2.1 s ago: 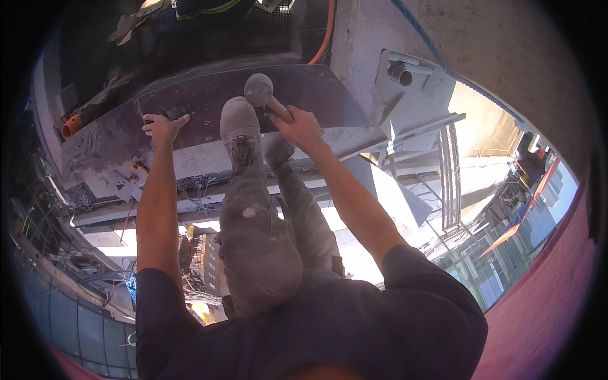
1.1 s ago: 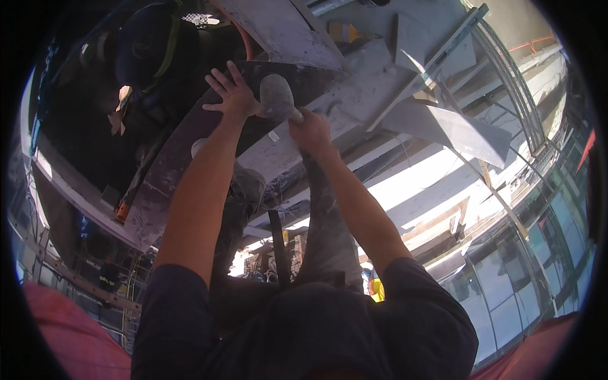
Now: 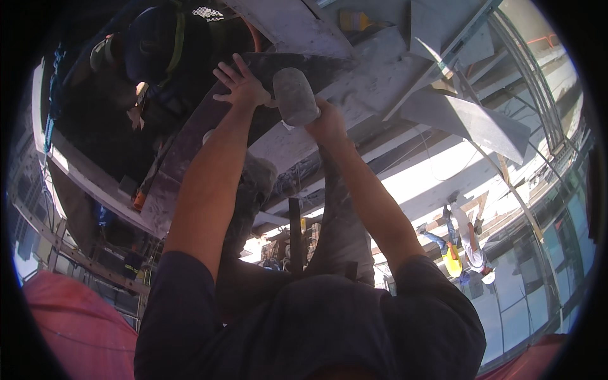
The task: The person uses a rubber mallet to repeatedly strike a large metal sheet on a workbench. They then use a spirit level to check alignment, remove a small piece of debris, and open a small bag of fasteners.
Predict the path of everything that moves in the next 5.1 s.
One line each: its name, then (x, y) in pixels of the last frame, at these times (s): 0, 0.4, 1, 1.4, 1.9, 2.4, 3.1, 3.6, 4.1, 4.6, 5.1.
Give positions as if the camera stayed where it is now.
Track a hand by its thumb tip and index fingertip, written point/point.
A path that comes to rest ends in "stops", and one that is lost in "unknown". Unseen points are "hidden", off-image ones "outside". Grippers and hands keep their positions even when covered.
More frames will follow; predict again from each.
rubber mallet with wooden handle: (309, 112) (314, 98) (300, 106) (316, 100) (306, 104) (337, 90) (247, 152) (205, 168) (211, 166) (195, 178) (196, 171)
right hand: (307, 111)/(309, 105) (312, 104)/(315, 99) (304, 109)/(308, 106) (316, 105)/(319, 101) (314, 114)/(318, 112) (332, 97)/(338, 100) (236, 148)/(246, 149) (199, 170)/(210, 169) (203, 169)/(215, 167) (187, 182)/(197, 176) (191, 175)/(203, 172)

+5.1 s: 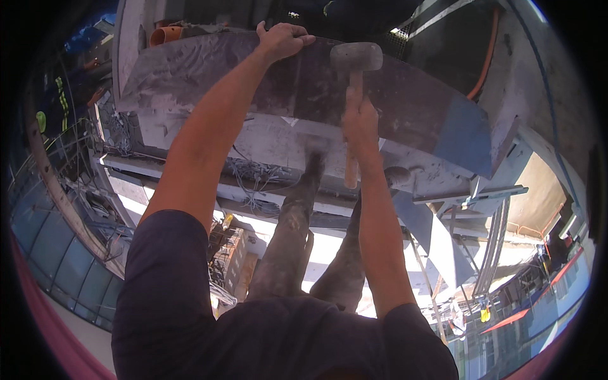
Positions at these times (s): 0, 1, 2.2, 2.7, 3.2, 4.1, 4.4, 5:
rubber mallet with wooden handle: (354, 97) (425, 128) (518, 163) (521, 157) (486, 147) (376, 127) (443, 131) (381, 126)
left hand: (313, 41)/(305, 40) (345, 39)/(338, 45) (342, 39)/(334, 44) (344, 40)/(337, 45) (342, 42)/(335, 47) (343, 76)/(309, 54) (346, 80)/(321, 61) (335, 92)/(315, 58)
right hand: (351, 94)/(348, 105) (411, 113)/(393, 124) (516, 154)/(489, 141) (523, 163)/(489, 141) (496, 156)/(460, 143) (375, 112)/(369, 138) (449, 121)/(425, 125) (381, 117)/(371, 131)

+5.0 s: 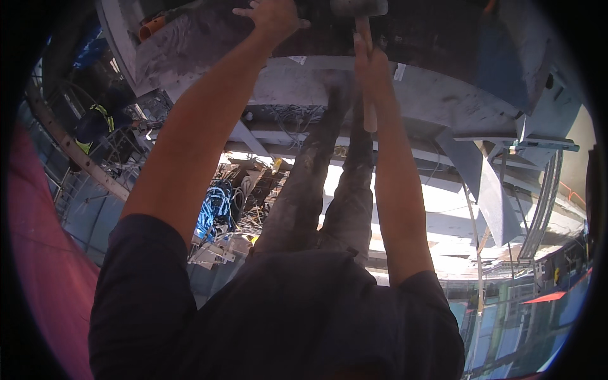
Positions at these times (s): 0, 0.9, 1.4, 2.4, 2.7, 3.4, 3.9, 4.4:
rubber mallet with wooden handle: (365, 46) (338, 37) (345, 34) (353, 36) (342, 45) (366, 65) (367, 66) (354, 58)
left hand: (306, 23)/outside (292, 27)/outside (286, 57)/(264, 20) (296, 37)/outside outside (298, 9)/outside (298, 8)/outside (313, 28)/outside
right hand: (356, 36)/(359, 54) (326, 37)/(337, 46) (333, 35)/(346, 47) (338, 36)/(351, 43) (332, 50)/(346, 56) (354, 74)/(360, 83) (355, 72)/(361, 83) (346, 70)/(353, 78)

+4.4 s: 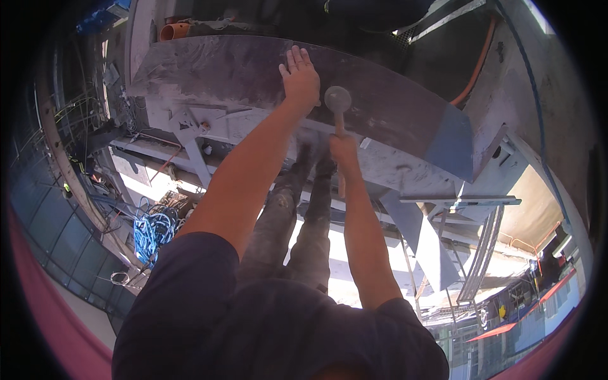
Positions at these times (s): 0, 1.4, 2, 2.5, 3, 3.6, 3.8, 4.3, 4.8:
rubber mallet with wooden handle: (340, 128) (350, 104) (385, 142) (366, 128) (356, 111) (364, 128) (361, 122) (377, 142) (375, 144)
left hand: (319, 96)/(302, 50) (314, 103)/(296, 48) (316, 101)/(298, 46) (317, 101)/(299, 46) (332, 79)/(314, 52) (334, 66)/(319, 43) (332, 64)/(318, 41) (338, 74)/(302, 56) (337, 88)/(312, 70)
right hand: (332, 137)/(334, 144) (342, 112)/(343, 119) (381, 128)/(371, 127) (354, 117)/(354, 119) (347, 109)/(352, 115) (366, 118)/(360, 125) (354, 118)/(353, 125) (367, 140)/(373, 146) (365, 139)/(371, 146)

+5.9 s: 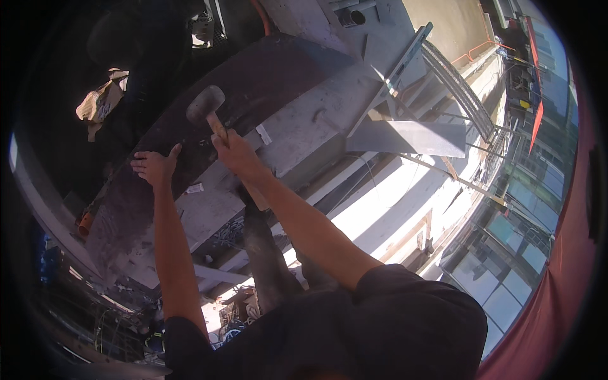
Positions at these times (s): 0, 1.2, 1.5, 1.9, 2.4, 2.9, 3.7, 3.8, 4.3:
rubber mallet with wooden handle: (223, 136) (247, 125) (245, 119) (318, 157) (347, 116) (323, 107) (335, 100) (331, 104) (335, 113)
left hand: (178, 147)/(135, 154) (163, 149)/(125, 157) (166, 149)/(130, 157) (171, 149)/(127, 155) (153, 160)/(120, 166) (107, 185)/(98, 176) (156, 203)/(135, 207) (209, 190)/(191, 195) (291, 216)/(289, 213)
right hand: (218, 136)/(227, 140) (244, 133)/(249, 135) (243, 129)/(249, 132) (315, 162)/(315, 164) (341, 118)/(347, 118) (308, 113)/(311, 108) (327, 93)/(327, 97) (332, 93)/(328, 98) (381, 91)/(383, 89)

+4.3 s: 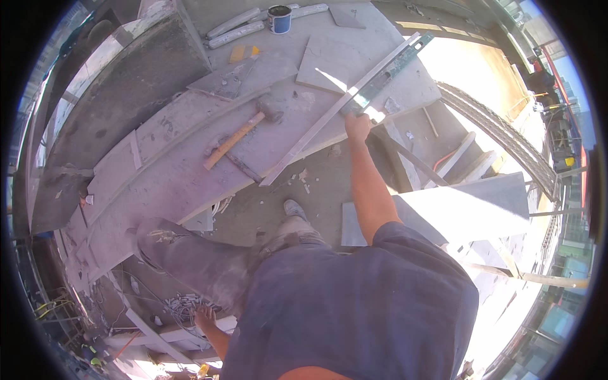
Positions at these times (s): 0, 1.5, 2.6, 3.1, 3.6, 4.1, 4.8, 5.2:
long green spirit level: (388, 74) (380, 73) (433, 19) outside hidden hidden (66, 92) (69, 106)
left hand: (200, 304)/(202, 301) (249, 324)/(250, 323) (184, 262)/(182, 260) (48, 142)/(46, 135) (115, 49)/(125, 38) (41, 159)/(41, 153) unknown
right hand: (351, 113)/(359, 114) (354, 102)/(357, 110) (394, 95)/(394, 89) (269, 79)/(302, 77) (138, 131)/(162, 125) (106, 80)/(132, 76) (58, 100)/(67, 82) (56, 108)/(63, 89)

